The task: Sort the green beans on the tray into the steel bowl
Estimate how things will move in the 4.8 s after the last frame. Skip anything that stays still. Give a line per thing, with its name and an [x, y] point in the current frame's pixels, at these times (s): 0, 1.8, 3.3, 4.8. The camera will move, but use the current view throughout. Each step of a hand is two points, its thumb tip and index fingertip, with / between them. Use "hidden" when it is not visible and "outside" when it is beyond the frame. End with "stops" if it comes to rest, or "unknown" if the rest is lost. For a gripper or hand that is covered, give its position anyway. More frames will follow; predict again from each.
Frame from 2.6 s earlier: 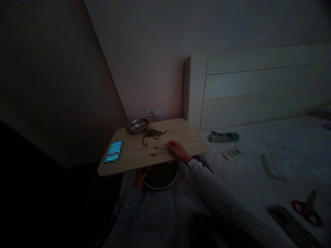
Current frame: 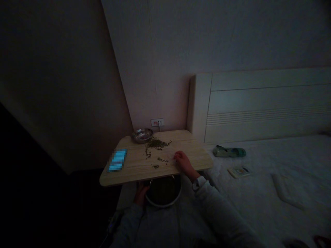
clear plastic scraper: [170, 161] [173, 159] [164, 162] [161, 161]
right hand: [175, 156]/[175, 155] [179, 160]/[178, 158] [170, 160]/[168, 161] [168, 158]/[166, 159]

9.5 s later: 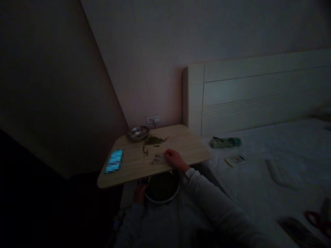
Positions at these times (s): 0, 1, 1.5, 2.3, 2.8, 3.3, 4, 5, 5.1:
clear plastic scraper: [159, 158] [157, 160] [157, 161] [157, 162] [158, 167] [155, 157] [154, 160] [154, 163] [154, 164]
right hand: [165, 156]/[163, 156] [163, 157]/[161, 157] [163, 158]/[161, 158] [164, 159]/[160, 157] [163, 163]/[159, 162] [162, 156]/[159, 154] [162, 158]/[159, 155] [162, 159]/[158, 158] [162, 160]/[158, 158]

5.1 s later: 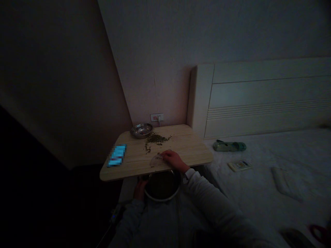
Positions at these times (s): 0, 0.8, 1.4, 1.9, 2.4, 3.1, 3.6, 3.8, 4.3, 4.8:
clear plastic scraper: [156, 161] [159, 161] [158, 161] [157, 163] [157, 165] [166, 152] [161, 153] [160, 156] [162, 159] [163, 160]
right hand: [164, 158]/[160, 156] [166, 155]/[163, 156] [165, 157]/[162, 156] [163, 158]/[160, 157] [163, 159]/[160, 159] [172, 151]/[169, 150] [168, 152]/[164, 150] [168, 153]/[164, 152] [169, 152]/[166, 153] [169, 155]/[166, 157]

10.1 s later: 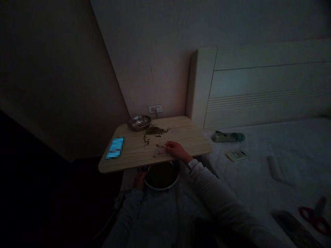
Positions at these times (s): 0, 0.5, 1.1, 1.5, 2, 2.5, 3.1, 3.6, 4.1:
right hand: [166, 149]/[164, 148] [166, 148]/[163, 148] [165, 149]/[163, 149] [166, 149]/[163, 148] [167, 147]/[164, 147] [166, 147]/[162, 146] [169, 145]/[166, 146] stops

